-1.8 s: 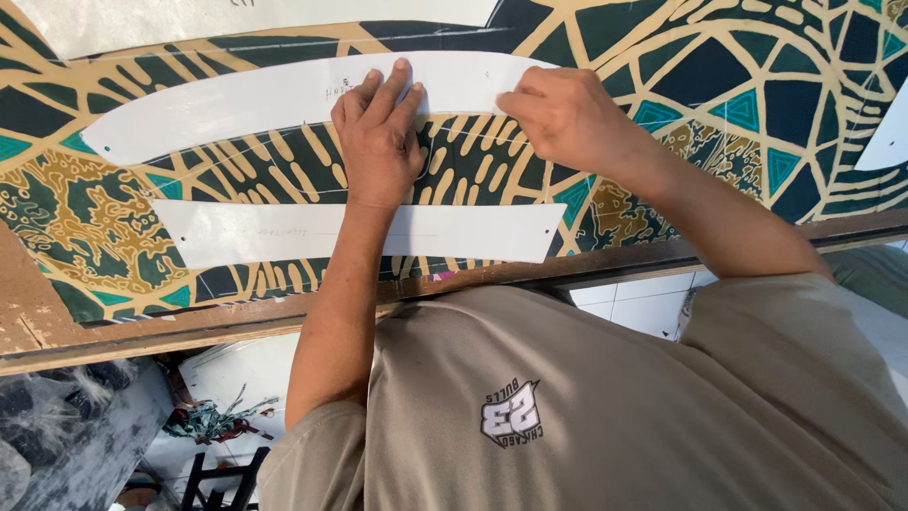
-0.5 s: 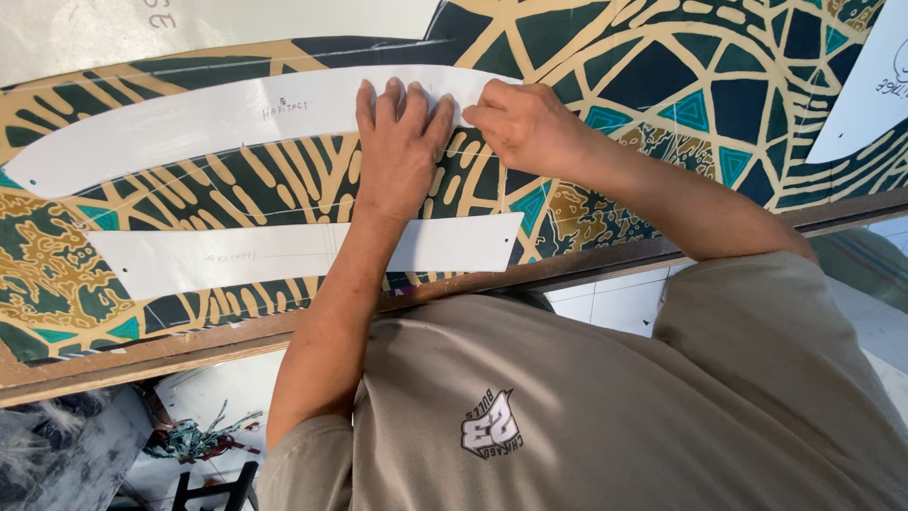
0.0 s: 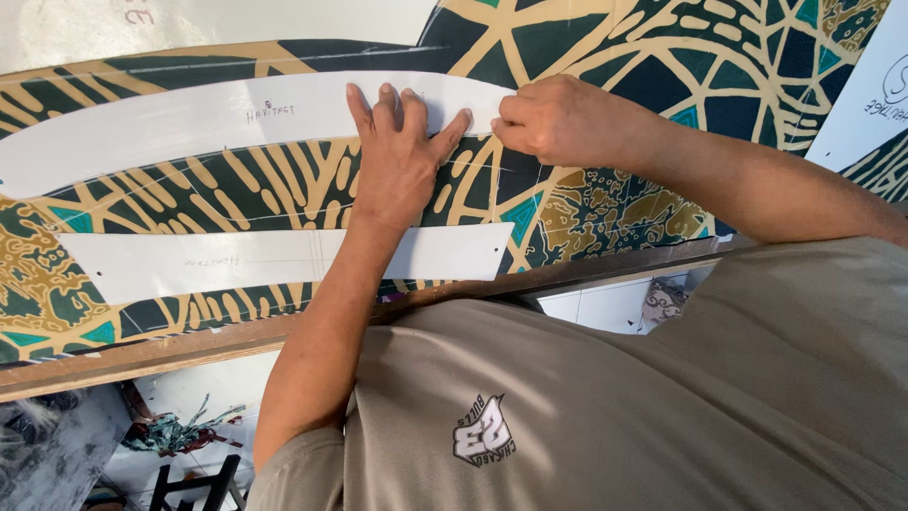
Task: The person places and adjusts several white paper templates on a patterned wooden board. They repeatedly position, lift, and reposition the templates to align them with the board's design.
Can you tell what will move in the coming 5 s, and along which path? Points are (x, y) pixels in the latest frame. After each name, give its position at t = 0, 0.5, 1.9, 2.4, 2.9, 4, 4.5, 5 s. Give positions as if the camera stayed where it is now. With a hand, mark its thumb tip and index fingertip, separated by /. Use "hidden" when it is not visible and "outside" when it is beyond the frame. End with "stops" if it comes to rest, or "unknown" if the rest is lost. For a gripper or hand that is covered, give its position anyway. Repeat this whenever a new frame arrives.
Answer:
curved white collar template with rounded ends: (255, 112) (255, 112) (256, 102) (251, 97) (264, 94) (249, 109) stops
left hand: (428, 139)/(465, 112) (426, 141)/(464, 116) (226, 171)/(176, 143) (226, 167)/(176, 137) (229, 169)/(172, 138) (132, 157)/(66, 153) (131, 153)/(51, 151) (158, 147)/(87, 133)
right hand: (521, 135)/(499, 122) (553, 55)/(543, 48) (503, 167)/(509, 157) (504, 162)/(511, 155) (504, 160)/(508, 156) outside (133, 117)/(113, 110) (273, 66)/(245, 58)

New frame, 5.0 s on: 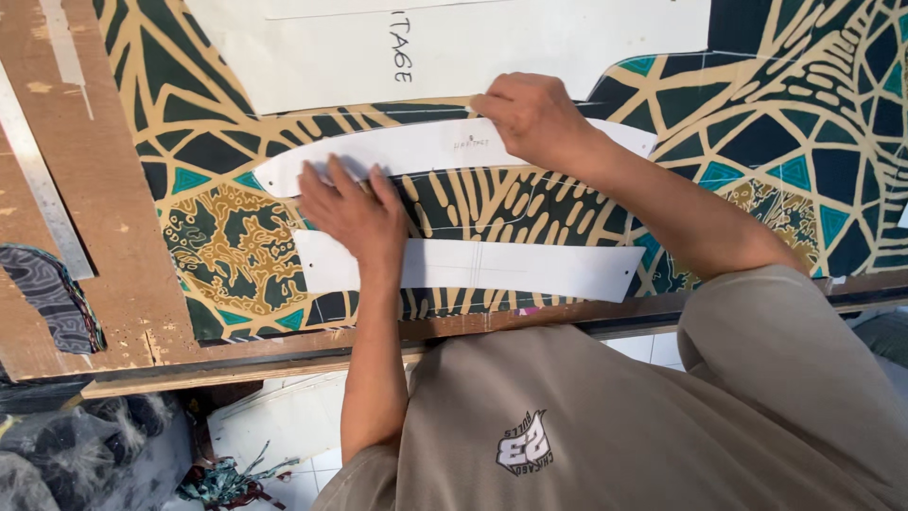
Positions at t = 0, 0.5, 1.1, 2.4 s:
curved white collar template with rounded ends: (454, 143) (454, 143) (454, 143) (501, 283)
white collar template with angled ends: (468, 264) (468, 264) (468, 264) (497, 257)
left hand: (383, 168)/(341, 155) (528, 181)/(528, 150) (550, 182)/(541, 149) (504, 290)/(505, 275)
right hand: (492, 109)/(475, 103) (467, 123)/(463, 116) (599, 137)/(597, 132) outside

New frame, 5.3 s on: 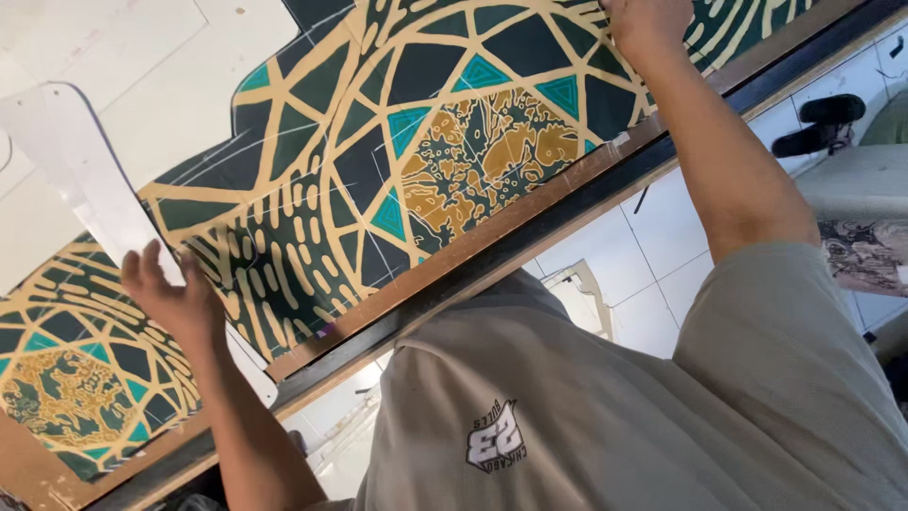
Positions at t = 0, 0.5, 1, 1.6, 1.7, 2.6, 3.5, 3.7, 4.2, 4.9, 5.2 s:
curved white collar template with rounded ends: (121, 220) (150, 261) stops
white collar template with angled ends: (106, 230) (137, 272) stops
white template marked HERITAGE S: hidden hidden (383, 71) (359, 67) (360, 73) (359, 71) (362, 71) (360, 69) (363, 66) (355, 57) (355, 57)
white tailor's chalk: hidden hidden hidden (485, 38) hidden hidden hidden hidden hidden (335, 153) (438, 96)
left hand: (189, 257)/(153, 244) (298, 240)/(288, 228) (324, 120)/(284, 104) (332, 130)/(290, 113) (337, 137)/(292, 124) (341, 136)/(293, 127) (341, 136)/(293, 123) (341, 134)/(285, 106) (340, 137)/(311, 110) (339, 138)/(337, 104) (343, 137)/(344, 109)

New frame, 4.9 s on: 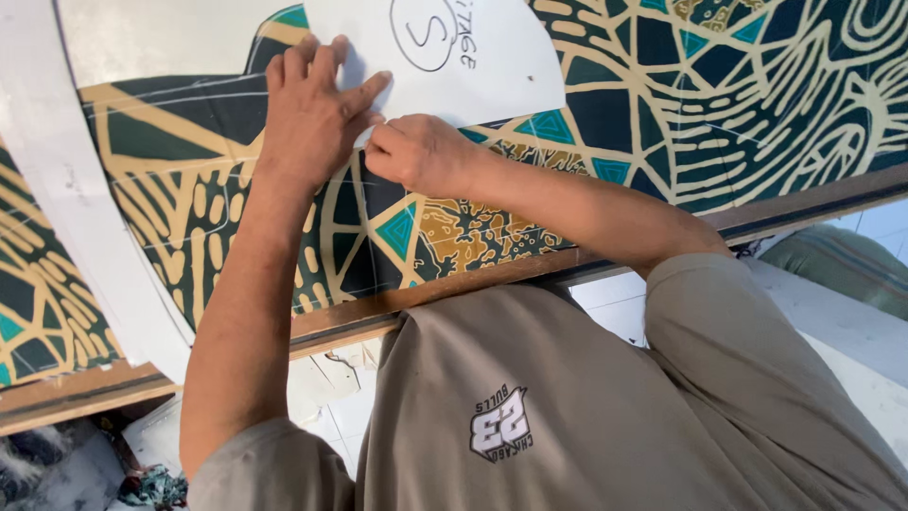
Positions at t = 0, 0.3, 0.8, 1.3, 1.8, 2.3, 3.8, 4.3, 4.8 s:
white template marked HERITAGE S: (433, 43) (433, 43) (432, 41) (422, 55) (278, 176) (301, 194) (316, 181) (324, 232) (343, 251)
white tailor's chalk: (363, 139) (496, 121) (560, 81) (543, 71) (450, 212) (384, 291) (391, 201) (466, 285) (453, 246)
left hand: (368, 115)/(382, 79) (372, 116)/(387, 86) (368, 120)/(330, 49) (319, 80)/(302, 68) (314, 256)/(288, 243) (333, 281)/(338, 295) (367, 219)/(367, 148) (377, 245)/(353, 177) (394, 256)/(358, 195)
right hand: (388, 153)/(388, 151) (509, 130)/(507, 128) (557, 84)/(569, 82) (545, 64)/(553, 65) (450, 208)/(458, 207) (384, 291)/(390, 283) (393, 202)/(395, 199) (466, 287)/(469, 271) (454, 251)/(458, 234)

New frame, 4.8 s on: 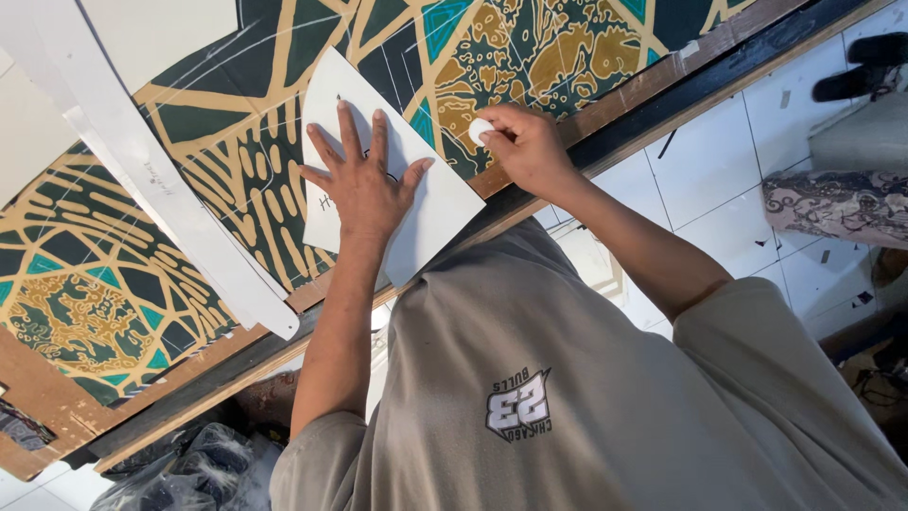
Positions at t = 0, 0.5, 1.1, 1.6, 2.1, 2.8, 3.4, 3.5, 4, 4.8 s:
white template marked HERITAGE S: (380, 173) (384, 173) (384, 171) (390, 180) (461, 172) (544, 165) (546, 170) (546, 171) (547, 170) (555, 176)
white tailor's chalk: (481, 131) (448, 112) (473, 184) (490, 232) hidden hidden hidden hidden (618, 119) hidden
left hand: (430, 168)/(379, 120) (433, 164)/(379, 122) (434, 165)/(382, 121) (389, 158)/(326, 120) (390, 185)/(377, 203) (489, 181)/(453, 165) (493, 186)/(462, 165) (492, 187)/(465, 163) (495, 189)/(470, 164) (494, 194)/(479, 164)
right hand: (483, 136)/(481, 117) (449, 117)/(444, 100) (428, 133)/(422, 127) (495, 232)/(495, 230) (552, 145)/(556, 143) (612, 119)/(620, 115) (614, 123)/(620, 117) (615, 124)/(620, 118) (615, 125)/(621, 121) (473, 149)/(462, 149)

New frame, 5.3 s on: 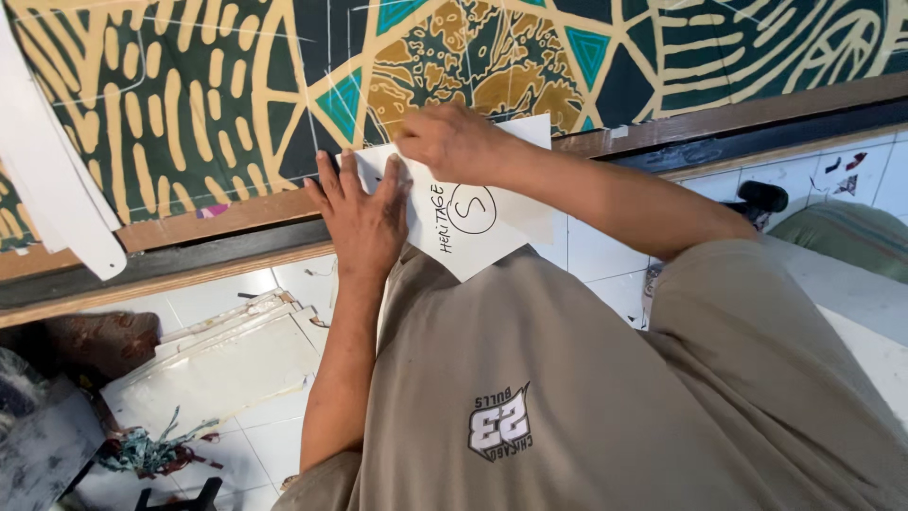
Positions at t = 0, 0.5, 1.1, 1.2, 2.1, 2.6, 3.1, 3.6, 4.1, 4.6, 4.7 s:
white template marked HERITAGE S: (461, 199) (464, 191) (581, 163) (609, 125) (585, 55) (582, 59) (589, 48) (593, 54) outside outside outside
white tailor's chalk: hidden (590, 166) (665, 139) (688, 83) outside outside outside outside outside hidden hidden
left hand: (402, 190)/(394, 156) (402, 189)/(392, 158) (493, 197)/(469, 186) (516, 183)/(496, 174) (525, 152)/(516, 129) (525, 150)/(515, 129) (523, 154)/(514, 126) (534, 151)/(518, 128) (546, 68)/(538, 69) (478, 11)/outside outside
right hand: (423, 150)/(413, 143) (598, 167)/(601, 169) (654, 142)/(656, 134) (678, 90)/(681, 85) outside (576, 26)/(576, 24) (530, 115)/(528, 118) outside outside outside outside

